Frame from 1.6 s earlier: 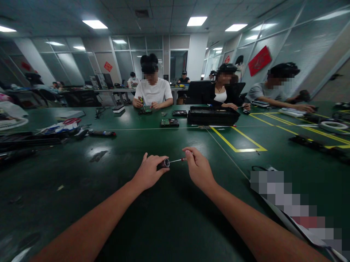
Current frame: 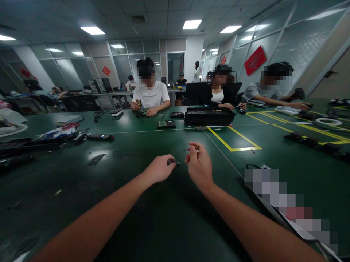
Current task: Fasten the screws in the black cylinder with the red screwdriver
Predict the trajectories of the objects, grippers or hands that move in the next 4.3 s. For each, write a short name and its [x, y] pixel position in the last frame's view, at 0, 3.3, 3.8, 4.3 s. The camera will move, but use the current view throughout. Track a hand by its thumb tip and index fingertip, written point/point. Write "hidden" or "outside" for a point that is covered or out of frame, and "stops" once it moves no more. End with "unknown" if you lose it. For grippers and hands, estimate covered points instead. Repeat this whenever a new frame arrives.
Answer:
red screwdriver: [189, 151] [184, 151] [182, 152] [179, 157]
right hand: [192, 146]/[188, 145] [186, 149]/[183, 148] [181, 152]/[180, 149] [180, 152]/[180, 154]

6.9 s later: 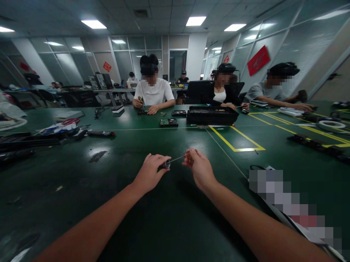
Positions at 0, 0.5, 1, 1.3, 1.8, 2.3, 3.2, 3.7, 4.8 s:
right hand: [190, 148]/[186, 152] [188, 149]/[185, 153] [182, 155]/[180, 157] [187, 151]/[184, 154] [184, 153]/[182, 155] [185, 151]/[180, 152] [186, 149]/[184, 153] [184, 152]/[180, 154] [192, 145]/[190, 151]

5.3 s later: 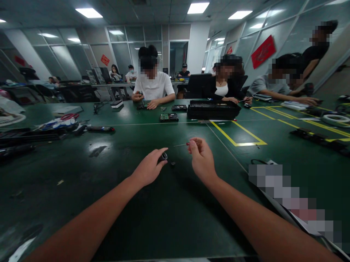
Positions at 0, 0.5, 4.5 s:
red screwdriver: [188, 143] [185, 142] [177, 158]
black cylinder with silver rim: [163, 156] [168, 164] hidden
left hand: [165, 161]/[167, 149] [174, 167]/[173, 162] unknown
right hand: [191, 142]/[189, 141] [187, 144]/[185, 140] [177, 150]/[178, 157]

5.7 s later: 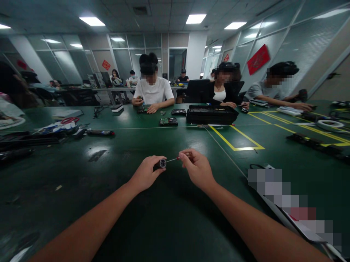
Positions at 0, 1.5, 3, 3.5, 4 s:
red screwdriver: [178, 159] [179, 161] [184, 155] [185, 154] [190, 145]
black cylinder with silver rim: [161, 164] [161, 165] [163, 165] [163, 165] [155, 155]
left hand: [164, 168]/[167, 160] [164, 169]/[166, 159] [166, 169]/[168, 158] [167, 170]/[169, 160] [158, 156]/[159, 150]
right hand: [180, 154]/[178, 156] [183, 153]/[180, 157] [188, 148]/[185, 152] [188, 149]/[185, 152] [192, 146]/[190, 141]

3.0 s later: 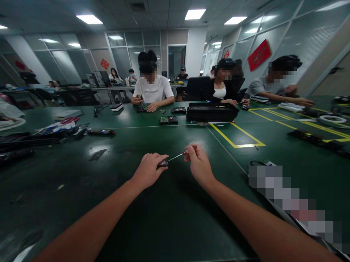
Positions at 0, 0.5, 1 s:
red screwdriver: [184, 153] [185, 152] [190, 142]
black cylinder with silver rim: [163, 163] [164, 164] [155, 154]
left hand: [166, 167]/[169, 157] [167, 168]/[169, 158] [158, 155]/[159, 148]
right hand: [188, 146]/[185, 150] [188, 147]/[186, 150] [192, 144]/[190, 139]

